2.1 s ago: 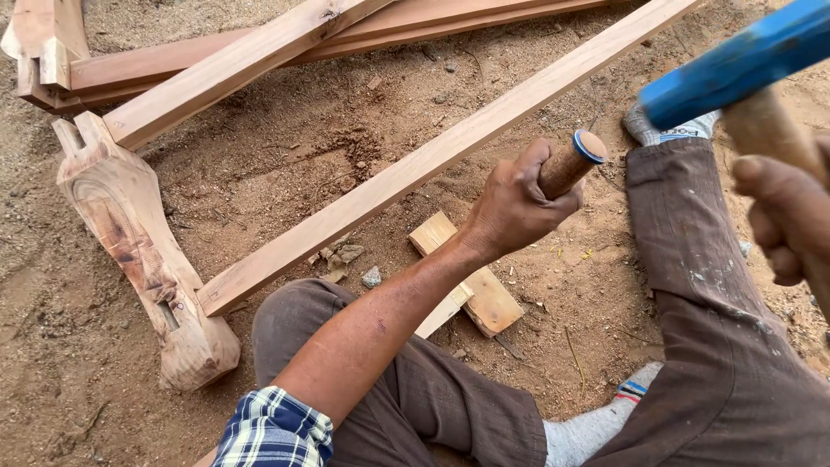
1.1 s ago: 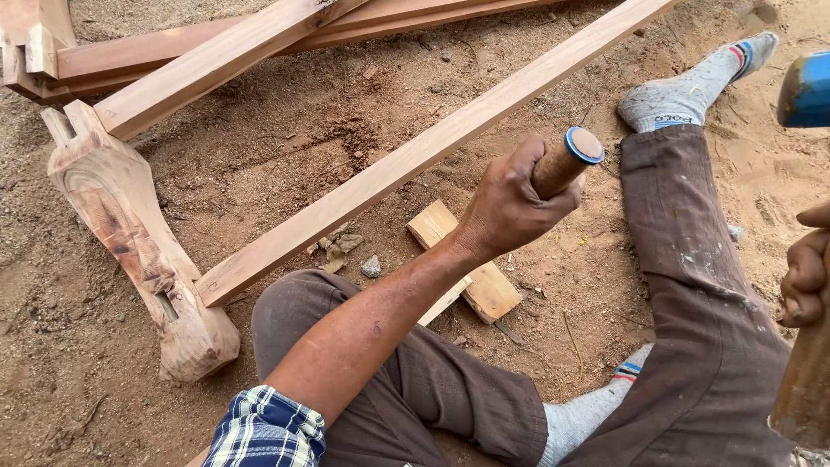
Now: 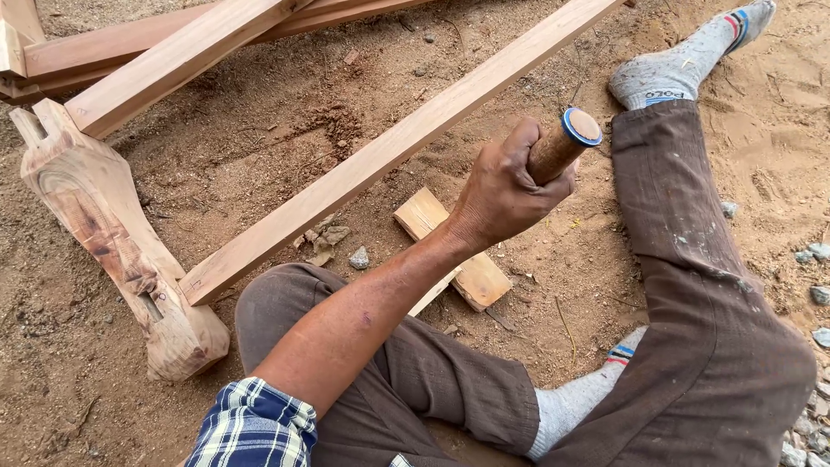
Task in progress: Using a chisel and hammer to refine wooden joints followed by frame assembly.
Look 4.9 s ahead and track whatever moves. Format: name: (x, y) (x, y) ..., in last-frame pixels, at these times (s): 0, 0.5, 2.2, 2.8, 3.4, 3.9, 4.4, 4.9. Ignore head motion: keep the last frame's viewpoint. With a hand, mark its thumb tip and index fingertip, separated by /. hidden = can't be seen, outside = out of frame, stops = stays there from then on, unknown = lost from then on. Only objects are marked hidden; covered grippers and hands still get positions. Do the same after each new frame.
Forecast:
blue-headed hammer with wooden handle: (799, 160) (792, 94) hidden (776, 118) (741, 146) (694, 306) (715, 363) (714, 364)
wooden-handled chisel with blue ring: (552, 154) (554, 157) (562, 166) (562, 170) (565, 184) (466, 157) (405, 230) (405, 248)
left hand: (570, 169)/(542, 158) (571, 176)/(543, 165) (582, 185)/(552, 173) (577, 188)/(548, 176) (576, 203)/(553, 186) (512, 166)/(490, 156) (471, 273)/(462, 222) (462, 291)/(447, 234)

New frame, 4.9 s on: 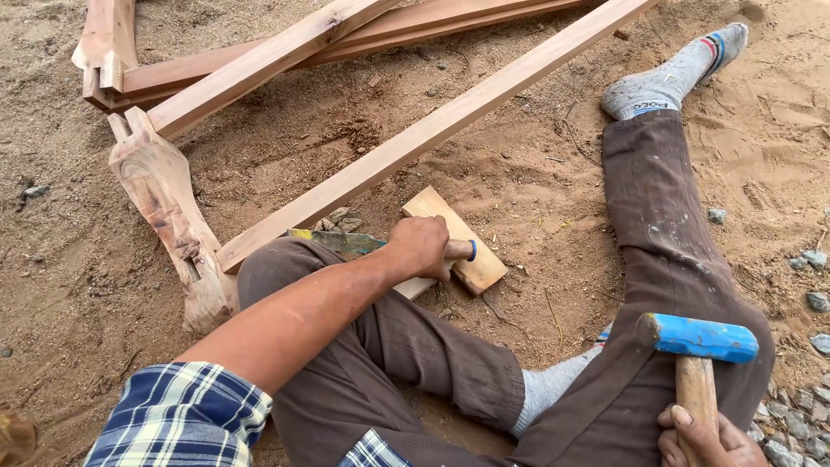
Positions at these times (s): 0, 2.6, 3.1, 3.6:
blue-headed hammer with wooden handle: (695, 366) hidden hidden (578, 130)
wooden-handled chisel with blue ring: (396, 245) (466, 135) (471, 170) (464, 172)
left hand: (446, 285)/(435, 233) (493, 143)/(478, 137) (496, 171)/(473, 164) (492, 178)/(467, 168)

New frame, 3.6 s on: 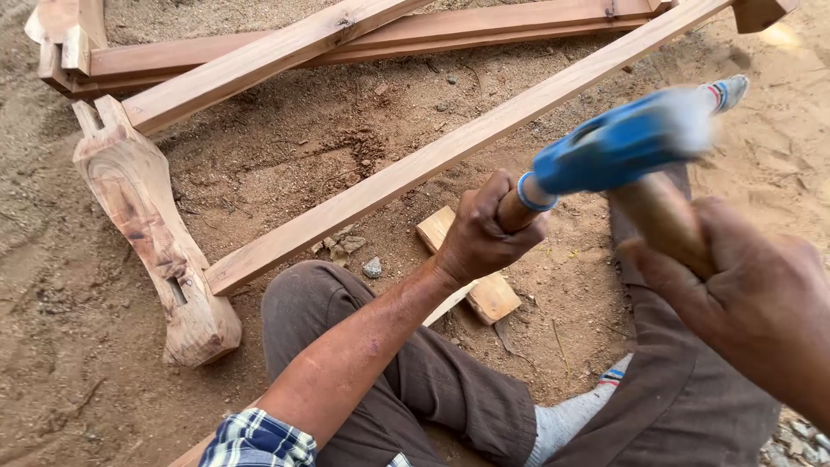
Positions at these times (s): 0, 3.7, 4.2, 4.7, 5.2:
blue-headed hammer with wooden handle: (642, 182) hidden hidden hidden (602, 284)
wooden-handled chisel with blue ring: (515, 210) (562, 233) (516, 200) (557, 247) (516, 181)
left hand: (544, 219)/(520, 207) (588, 247)/(563, 226) (544, 191)/(517, 190) (585, 255)/(560, 237) (557, 174)/(520, 166)

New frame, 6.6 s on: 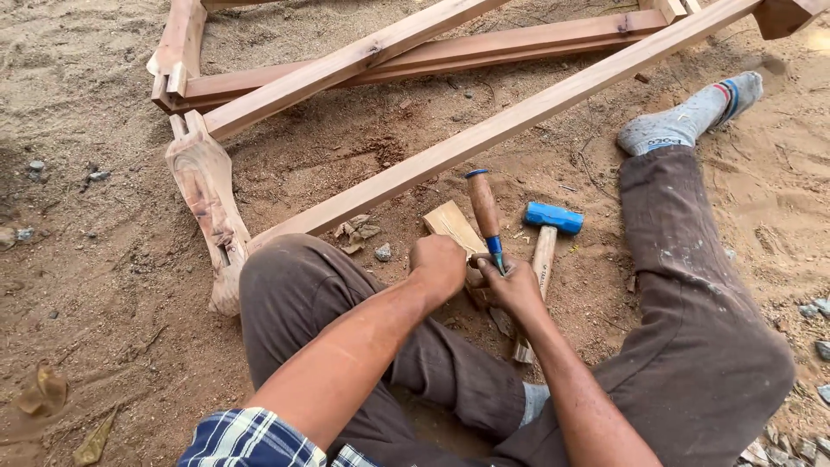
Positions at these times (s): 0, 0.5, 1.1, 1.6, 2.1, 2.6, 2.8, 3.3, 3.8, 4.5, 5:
blue-headed hammer with wooden handle: (543, 253) (543, 253) (543, 253) (543, 253) (543, 253) (543, 253) (543, 253) (543, 253) (547, 245) (794, 135) (611, 78)
wooden-handled chisel with blue ring: (493, 239) (528, 234) (450, 131) (424, 147) (423, 151) (418, 156) (398, 149) (426, 142) (412, 146) (451, 154) (454, 160)
pale wooden rail with tenon end: (447, 292) (447, 274) (422, 260) stops
left hand: (449, 266)/(443, 262) (459, 273)/(443, 256) (467, 95)/(465, 105) (422, 90)/(421, 121) (420, 96)/(420, 125) (417, 101)/(418, 130) (413, 105)/(417, 130) (450, 104)/(451, 118) (429, 109)/(429, 120) (487, 140)/(462, 136) (489, 147)/(461, 143)
right hand: (482, 265)/(478, 261) (520, 251)/(503, 258) (472, 219)/(473, 199) (465, 231)/(460, 228) (461, 234)/(456, 228) (460, 233)/(456, 224) (485, 229)/(492, 220) (517, 257)/(553, 248) (519, 240)/(529, 236) (701, 148)/(703, 112) (542, 148)/(555, 52)

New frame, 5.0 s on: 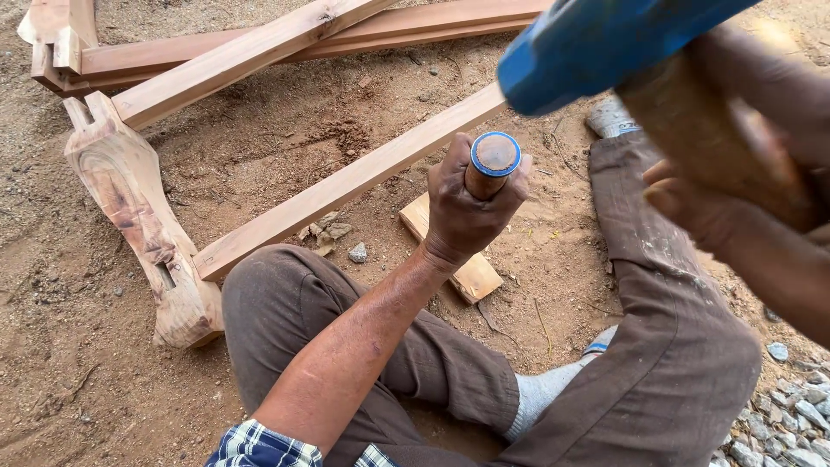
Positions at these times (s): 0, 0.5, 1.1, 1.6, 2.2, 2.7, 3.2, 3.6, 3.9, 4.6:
blue-headed hammer with wooden handle: (674, 91) (678, 105) (778, 125) (681, 159) (621, 151) (631, 148) (635, 134) (806, 122) (811, 119) (708, 146)
wooden-handled chisel with blue ring: (485, 182) (492, 183) (479, 173) (508, 193) (501, 195) (502, 192) (494, 199) (490, 186) (497, 197) (513, 213)
left hand: (528, 166)/(495, 162) (527, 170)/(498, 162) (524, 158)/(494, 157) (547, 185)/(524, 165) (537, 186)/(513, 172) (537, 189)/(514, 171) (528, 190)/(511, 166) (541, 175)/(511, 168) (539, 189)/(515, 177) (545, 208)/(517, 190)
right hand: (650, 194)/(669, 72) (661, 205)/(674, 139) (725, 232)/(716, 214) (653, 254)/(665, 158) (656, 227)/(673, 149) (667, 220)/(677, 146) (615, 233)/(619, 127) (739, 201)/(727, 192) (723, 225)/(714, 213) (730, 252)/(739, 204)

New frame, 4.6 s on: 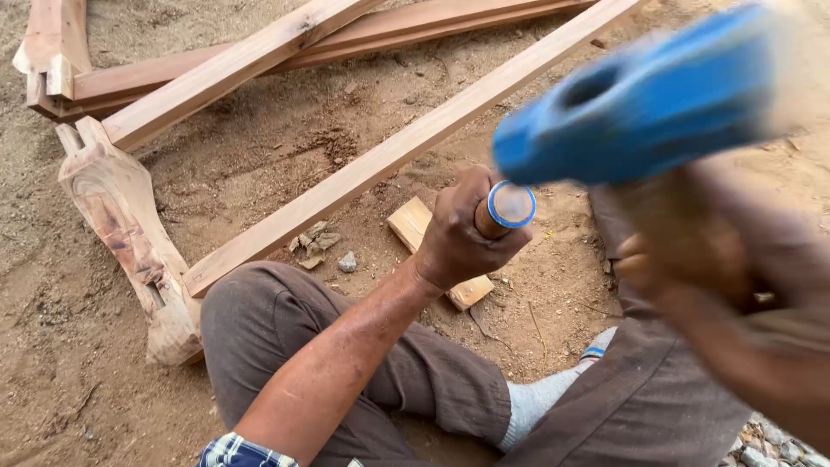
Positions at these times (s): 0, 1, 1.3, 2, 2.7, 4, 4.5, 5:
blue-headed hammer with wooden handle: (655, 162) (558, 169) (643, 146) (765, 290) (538, 165) (717, 142) (679, 132) (579, 208)
wooden-handled chisel with blue ring: (493, 221) (467, 205) (489, 212) (470, 195) (468, 206) (455, 188) (480, 216) (486, 247)
left hand: (526, 214)/(496, 198) (507, 196)/(485, 179) (526, 204)/(494, 189) (506, 191)/(479, 184) (503, 194)/(484, 177) (494, 181)/(473, 188) (521, 221)/(498, 220) (528, 238)/(510, 227)
right hand: (707, 259)/(718, 208) (595, 250)/(608, 134) (630, 248)/(667, 118) (675, 229)/(696, 169) (579, 230)/(577, 150) (655, 244)/(666, 220) (633, 231)/(637, 229) (580, 286)/(598, 196)

